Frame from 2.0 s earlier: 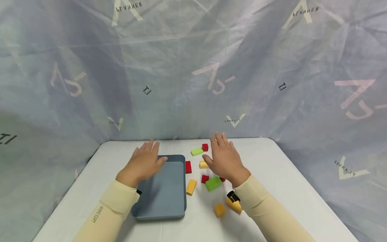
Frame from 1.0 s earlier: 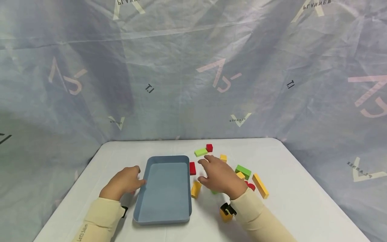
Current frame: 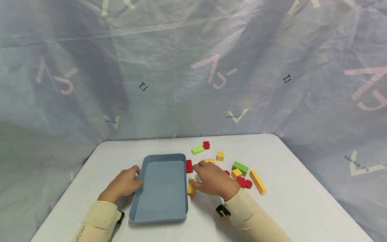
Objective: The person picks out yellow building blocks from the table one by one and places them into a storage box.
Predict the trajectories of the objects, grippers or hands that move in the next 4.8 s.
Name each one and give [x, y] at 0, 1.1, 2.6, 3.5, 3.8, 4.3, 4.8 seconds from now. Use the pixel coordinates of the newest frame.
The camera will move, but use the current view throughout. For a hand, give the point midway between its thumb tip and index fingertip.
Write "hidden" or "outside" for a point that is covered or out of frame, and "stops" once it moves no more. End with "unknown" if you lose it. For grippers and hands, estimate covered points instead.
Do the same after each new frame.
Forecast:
flat yellow rectangular block: [192, 188] [190, 188] [191, 182] [187, 180] [185, 180] [178, 181] [170, 181]
right hand: [193, 178] [189, 191] [190, 184] [186, 182] [183, 182] [176, 182] [169, 183]

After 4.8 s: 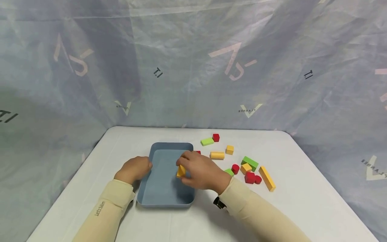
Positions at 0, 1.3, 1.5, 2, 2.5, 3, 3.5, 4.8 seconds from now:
flat yellow rectangular block: [181, 171] [176, 184] stops
right hand: [180, 173] [175, 185] [174, 186] [174, 188] [173, 188] [180, 179] [199, 160] [220, 154]

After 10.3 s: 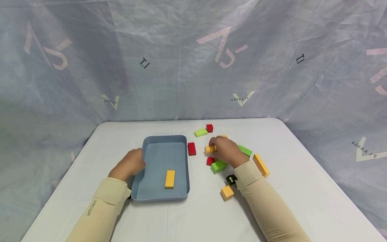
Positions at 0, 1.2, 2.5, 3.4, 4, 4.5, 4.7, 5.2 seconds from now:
yellow cylinder block: [211, 149] [208, 146] [200, 145] [190, 144] [180, 143] [171, 151] [169, 155] [169, 157]
right hand: [211, 151] [208, 149] [200, 149] [190, 147] [180, 146] [171, 154] [170, 157] [170, 160]

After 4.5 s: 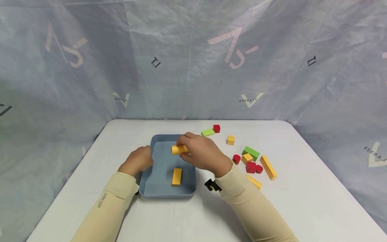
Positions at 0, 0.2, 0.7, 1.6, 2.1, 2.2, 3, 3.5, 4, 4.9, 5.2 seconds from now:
yellow cylinder block: [180, 149] [178, 153] [177, 155] [178, 164] [178, 168] [178, 168] [178, 171] [180, 170] [186, 173] stops
right hand: [180, 152] [179, 155] [178, 158] [180, 166] [180, 170] [180, 171] [180, 172] [180, 171] [181, 168] [186, 159] [188, 156]

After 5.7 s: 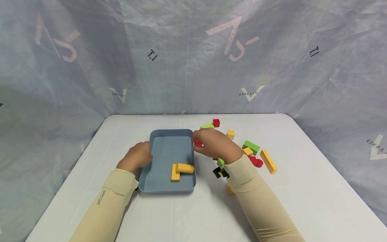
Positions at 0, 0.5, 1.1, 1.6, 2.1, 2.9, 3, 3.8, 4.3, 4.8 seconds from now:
right hand: [193, 148] [200, 142] [206, 139] [211, 136] [214, 135] [219, 131] [219, 131] [221, 132] [221, 134] [221, 136]

